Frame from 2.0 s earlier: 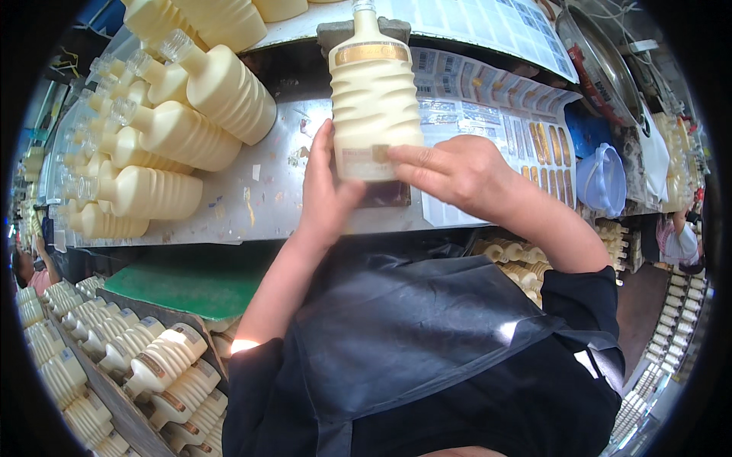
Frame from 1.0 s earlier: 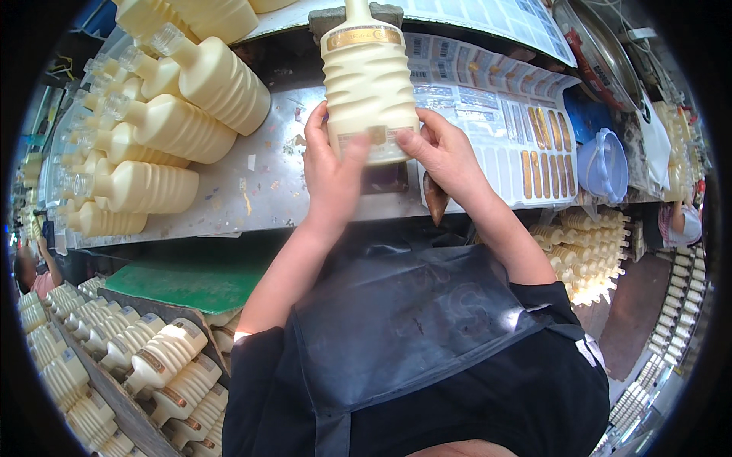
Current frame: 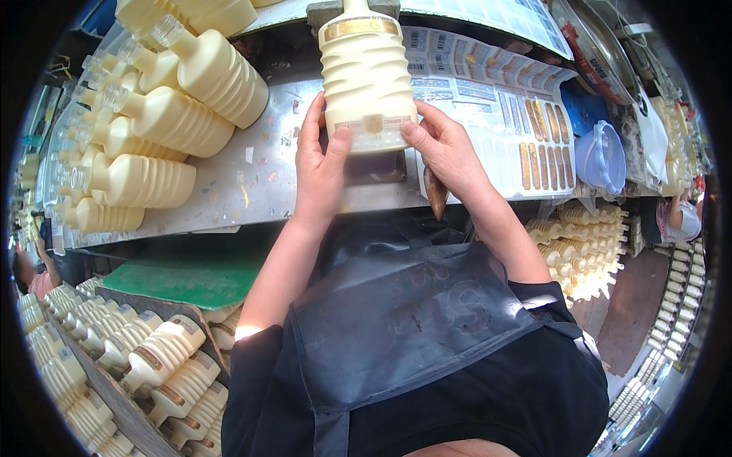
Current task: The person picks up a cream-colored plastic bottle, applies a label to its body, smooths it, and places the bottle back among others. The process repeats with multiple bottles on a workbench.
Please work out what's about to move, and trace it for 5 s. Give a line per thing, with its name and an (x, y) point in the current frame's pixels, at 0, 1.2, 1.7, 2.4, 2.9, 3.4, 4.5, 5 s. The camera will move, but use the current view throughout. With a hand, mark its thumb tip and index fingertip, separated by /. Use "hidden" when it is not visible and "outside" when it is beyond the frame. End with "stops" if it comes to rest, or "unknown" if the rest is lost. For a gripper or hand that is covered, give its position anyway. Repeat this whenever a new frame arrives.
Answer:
flat brown scraper card: (436, 192) (445, 202) (448, 200) (452, 189) (434, 190) (433, 190) (433, 190) (402, 107)
left hand: (345, 124)/(323, 96) (371, 152)/(324, 104) (370, 152)/(328, 105) (385, 154)/(330, 107) (358, 129)/(328, 110) (360, 130)/(328, 110) unknown
right hand: (401, 125)/(402, 105) (424, 135)/(407, 115) (432, 126)/(411, 115) (426, 116)/(411, 119) (395, 125)/(404, 108) (394, 126)/(405, 108) (399, 124)/(406, 108) (411, 116)/(405, 97)

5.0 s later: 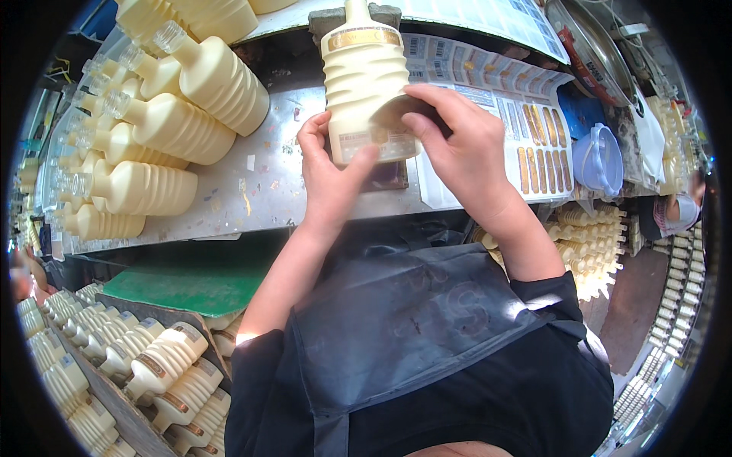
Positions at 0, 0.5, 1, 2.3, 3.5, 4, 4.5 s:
flat brown scraper card: (404, 115) (399, 140) (432, 135) (432, 186) (373, 166) (386, 143) (377, 150)
left hand: (373, 147)/(327, 115) (346, 133)/(328, 113) (325, 140)/(323, 115) (325, 133)/(325, 114) (374, 163)/(329, 119) (379, 156)/(342, 116) (378, 156)/(341, 117)
right hand: (412, 124)/(407, 106) (418, 135)/(424, 108) (433, 130)/(443, 103) (406, 131)/(397, 118) (404, 168)/(391, 162) (410, 163)/(398, 147) (397, 190)/(376, 169)

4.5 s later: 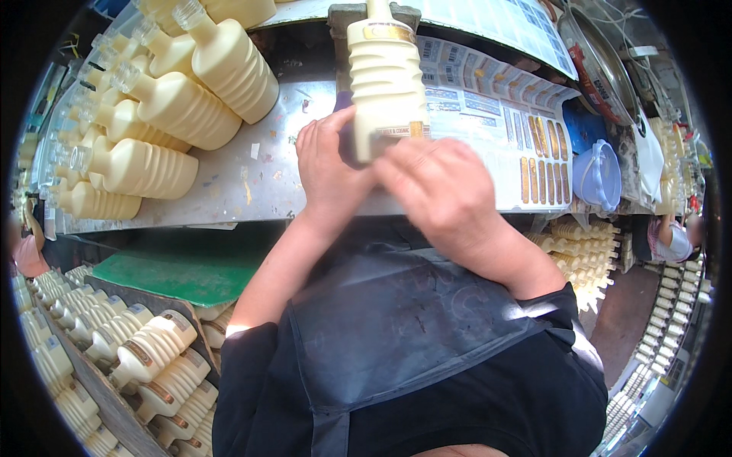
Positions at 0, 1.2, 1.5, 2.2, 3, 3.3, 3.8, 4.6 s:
flat brown scraper card: (389, 146) (429, 155) (438, 149) (449, 133) (432, 189) (439, 188) (450, 184) (417, 131)
left hand: (386, 154)/(353, 111) (347, 130)/(335, 108) (361, 124)/(331, 100) (389, 163)/(332, 93) (391, 141)/(334, 96) (388, 139)/(334, 96) (360, 129)/(336, 98) (386, 158)/(342, 109)
right hand: (405, 187)/(387, 165) (436, 140)/(442, 129) (444, 138)/(448, 124) (455, 120)/(454, 104) (418, 126)/(414, 121) (413, 127)/(404, 120) (431, 123)/(412, 122) (438, 148)/(433, 136)

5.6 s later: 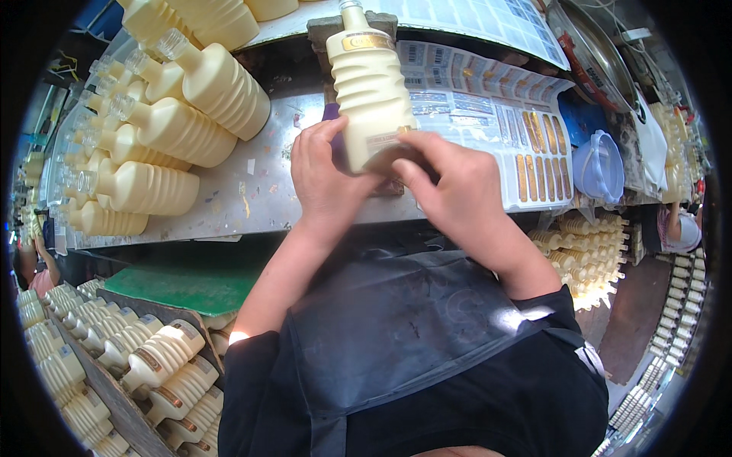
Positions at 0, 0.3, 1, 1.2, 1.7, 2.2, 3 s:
flat brown scraper card: (395, 159) (398, 170) (415, 160) (398, 169) (424, 159) (376, 153) (388, 150)
left hand: (375, 164)/(343, 121) (378, 166)/(339, 122) (326, 132)/(316, 115) (337, 134)/(319, 114) (325, 141)/(318, 112) (335, 140)/(319, 116) (360, 175)/(328, 127)
right hand: (406, 162)/(403, 140) (408, 151)/(415, 136) (422, 148)/(427, 131) (407, 154)/(411, 136) (429, 146)/(434, 133) (395, 151)/(389, 130) (393, 183)/(376, 165)

